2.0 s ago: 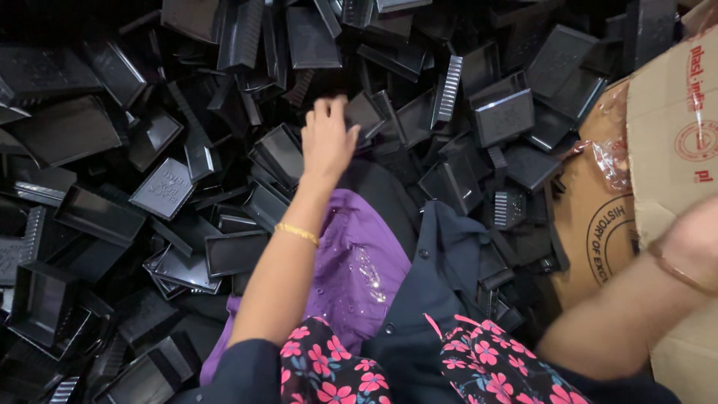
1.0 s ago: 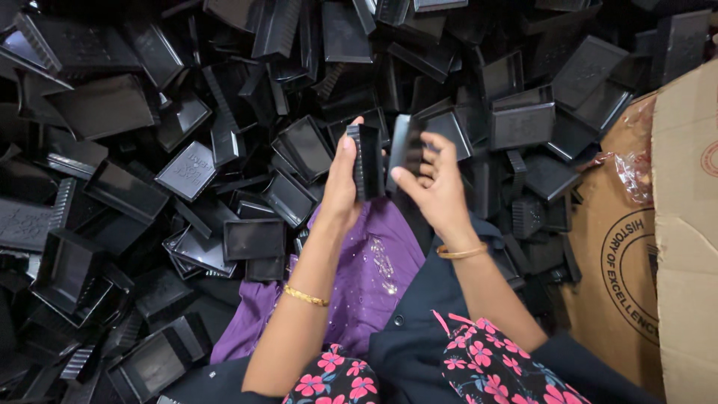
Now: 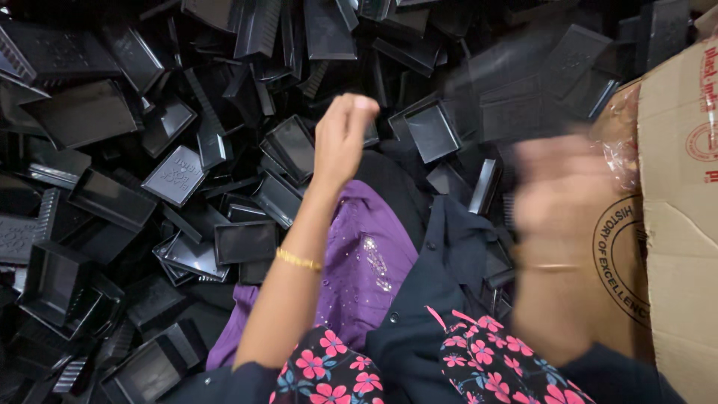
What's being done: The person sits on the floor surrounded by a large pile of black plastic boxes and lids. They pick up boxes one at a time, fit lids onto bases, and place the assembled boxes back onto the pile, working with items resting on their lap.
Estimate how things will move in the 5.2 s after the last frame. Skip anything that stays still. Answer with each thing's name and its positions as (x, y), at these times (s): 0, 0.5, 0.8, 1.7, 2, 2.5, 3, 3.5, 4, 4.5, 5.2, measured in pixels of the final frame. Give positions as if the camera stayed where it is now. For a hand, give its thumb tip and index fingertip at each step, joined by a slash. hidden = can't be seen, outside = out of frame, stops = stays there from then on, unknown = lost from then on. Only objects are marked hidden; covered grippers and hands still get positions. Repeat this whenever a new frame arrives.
black plastic box base: hidden (339, 122) (336, 148) (381, 159) (372, 182) hidden hidden hidden hidden hidden hidden
black plastic lid: (484, 186) (479, 173) (480, 153) (391, 158) (379, 173) hidden hidden hidden hidden hidden hidden
black plastic box base: hidden hidden hidden hidden hidden hidden hidden (420, 149) (309, 124) (343, 161) (359, 173)
black plastic lid: hidden hidden hidden hidden hidden hidden (473, 148) (537, 158) (391, 193) (402, 157) (366, 171)
left hand: (356, 111)/(361, 115) (322, 120)/(321, 92) (309, 130)/(324, 104) (363, 132)/(389, 125) (333, 122)/(355, 143) (433, 179)/(433, 148) (397, 156)/(399, 150) (436, 175)/(439, 165) (300, 139)/(273, 105) (303, 132)/(333, 121) (335, 144)/(361, 126)
right hand: (502, 159)/(517, 141) (463, 192)/(487, 182) (456, 179)/(487, 155) (383, 195)/(399, 155) (383, 205)/(393, 181) (688, 145)/outside (453, 168)/(455, 139) (540, 135)/(565, 113) (378, 183)/(398, 145) (390, 176)/(415, 133) (368, 199)/(376, 156)

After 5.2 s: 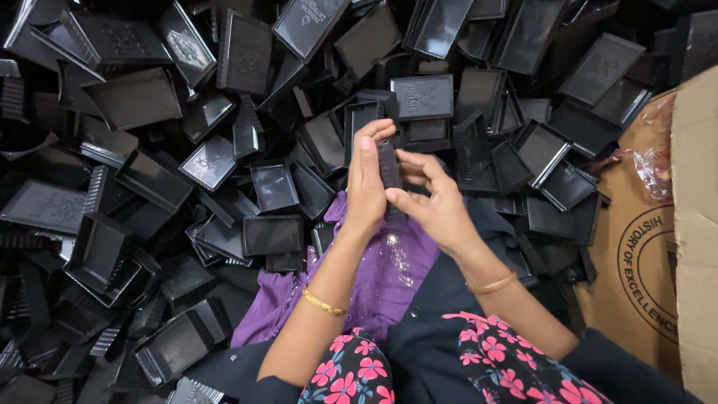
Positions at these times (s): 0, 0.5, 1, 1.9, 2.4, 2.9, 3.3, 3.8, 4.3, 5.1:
black plastic box base: (385, 171) (385, 195) hidden hidden hidden hidden hidden hidden hidden hidden
black plastic lid: (392, 168) (391, 185) hidden hidden hidden hidden hidden hidden hidden hidden
black plastic box base: (361, 126) (361, 126) (362, 127) (274, 192) (321, 202) (310, 197) (312, 209) (332, 185) hidden hidden
black plastic lid: hidden hidden hidden (372, 68) (326, 176) (329, 186) (321, 203) (339, 176) hidden hidden
black plastic box base: hidden hidden hidden hidden hidden hidden hidden hidden (256, 153) (309, 177)
left hand: (364, 140)/(390, 124) (340, 138)/(356, 160) (371, 136)/(357, 121) (233, 176)/(260, 148) (296, 163)/(327, 153) (269, 158)/(300, 141) (274, 159)/(314, 160) (293, 140)/(303, 155) (296, 165)/(282, 153) (274, 151)/(296, 136)
right hand: (391, 196)/(401, 155) (392, 217)/(400, 195) unknown

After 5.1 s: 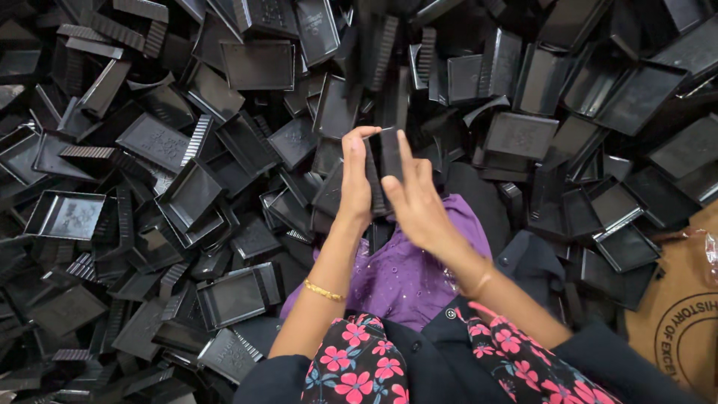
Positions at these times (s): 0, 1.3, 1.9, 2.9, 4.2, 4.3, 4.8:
black plastic box base: hidden (346, 162) (350, 166) (352, 186) (350, 170) (351, 174) (361, 204)
black plastic lid: hidden (396, 137) (391, 133) (385, 178) (358, 168) (357, 171) (367, 196)
left hand: (351, 141)/(372, 132) (368, 179)/(363, 172) (318, 155)/(323, 139) (324, 151)/(354, 143) (329, 147)/(352, 128) (332, 148)/(355, 135) (331, 153)/(330, 170)
right hand: (395, 179)/(411, 137) outside (407, 133)/(421, 115) (411, 179)/(409, 167) (364, 201)/(370, 158) (362, 201)/(366, 158) (370, 222)/(382, 204)

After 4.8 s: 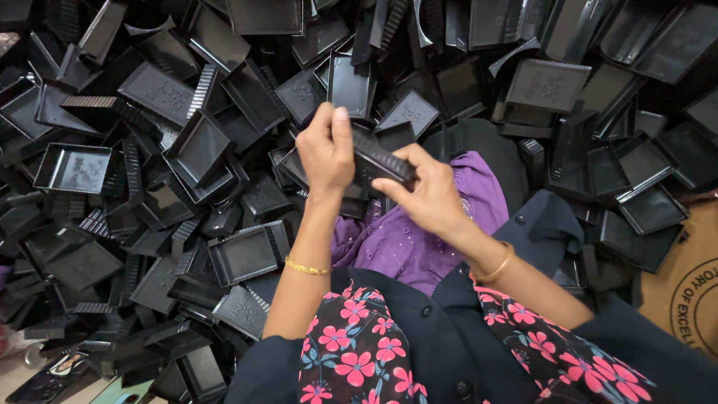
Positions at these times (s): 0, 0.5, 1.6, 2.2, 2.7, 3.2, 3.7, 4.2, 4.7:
black plastic box base: (351, 86) (350, 81) (344, 135) (355, 136) (379, 148) hidden hidden hidden hidden
black plastic lid: hidden hidden (375, 131) (366, 131) (387, 141) hidden hidden hidden hidden
black plastic box base: hidden hidden hidden hidden hidden (347, 66) (321, 130) (366, 142) (372, 149)
black plastic lid: hidden hidden hidden hidden (407, 121) (407, 121) (404, 108) (378, 135) (378, 146)
left hand: (342, 109)/(341, 128) (374, 108)/(348, 89) (319, 116)/(339, 92) (328, 118)/(347, 97) (359, 96)/(353, 109) (360, 69)/(341, 45) (281, 108)/(307, 86) (344, 109)/(365, 91) (346, 110)/(369, 110)
right hand: (382, 183)/(395, 165) (717, 70)/outside (366, 171)/(380, 104) (366, 157)/(372, 121) (388, 161)/(399, 139) (577, 82)/(616, 1) (398, 150)/(413, 94) (372, 157)/(394, 114) (384, 152)/(381, 147)

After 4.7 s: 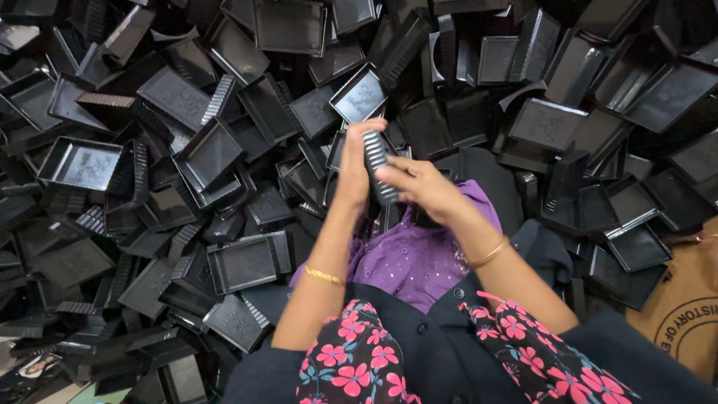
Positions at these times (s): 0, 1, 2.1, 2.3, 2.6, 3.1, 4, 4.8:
black plastic box base: hidden (366, 125) (389, 160) (388, 161) (387, 160) (386, 165) hidden hidden
black plastic lid: hidden hidden (410, 146) (419, 152) (403, 157) (393, 164) hidden hidden
black plastic box base: hidden hidden hidden hidden hidden hidden (384, 96) (384, 155)
left hand: (353, 130)/(375, 131) (366, 149)/(348, 130) (370, 123)/(392, 123) (359, 122)/(391, 120) (366, 119)/(393, 117) (371, 120)/(394, 121) (397, 105)/(387, 84) (374, 113)/(388, 99)
right hand: (387, 173)/(383, 167) (646, 103)/(668, 84) (413, 174)/(421, 140) (418, 171)/(423, 153) (398, 182)/(423, 142) (401, 184)/(403, 154) (627, 101)/outside (399, 186)/(415, 155)

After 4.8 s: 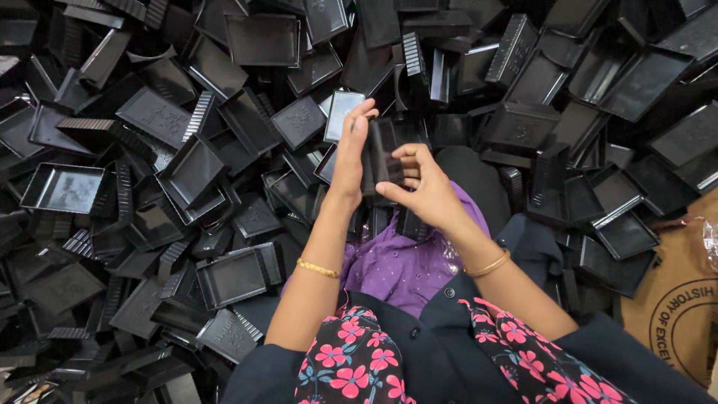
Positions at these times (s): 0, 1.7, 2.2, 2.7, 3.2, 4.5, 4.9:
black plastic box base: hidden (348, 109) (328, 150) (354, 157) (359, 161) hidden hidden
black plastic lid: hidden hidden (412, 130) (403, 129) (375, 156) hidden hidden
black plastic box base: hidden hidden hidden hidden hidden (390, 136) (343, 158)
left hand: (357, 119)/(370, 104) (367, 129)/(348, 90) (293, 119)/(319, 114) (315, 125)/(348, 110) (329, 126)/(359, 106) (386, 134)/(363, 114) (326, 151)/(320, 129)
right hand: (388, 189)/(401, 158) (562, 122)/(630, 64) (421, 150)/(421, 118) (428, 155)/(437, 124) (382, 190)/(393, 142) unknown

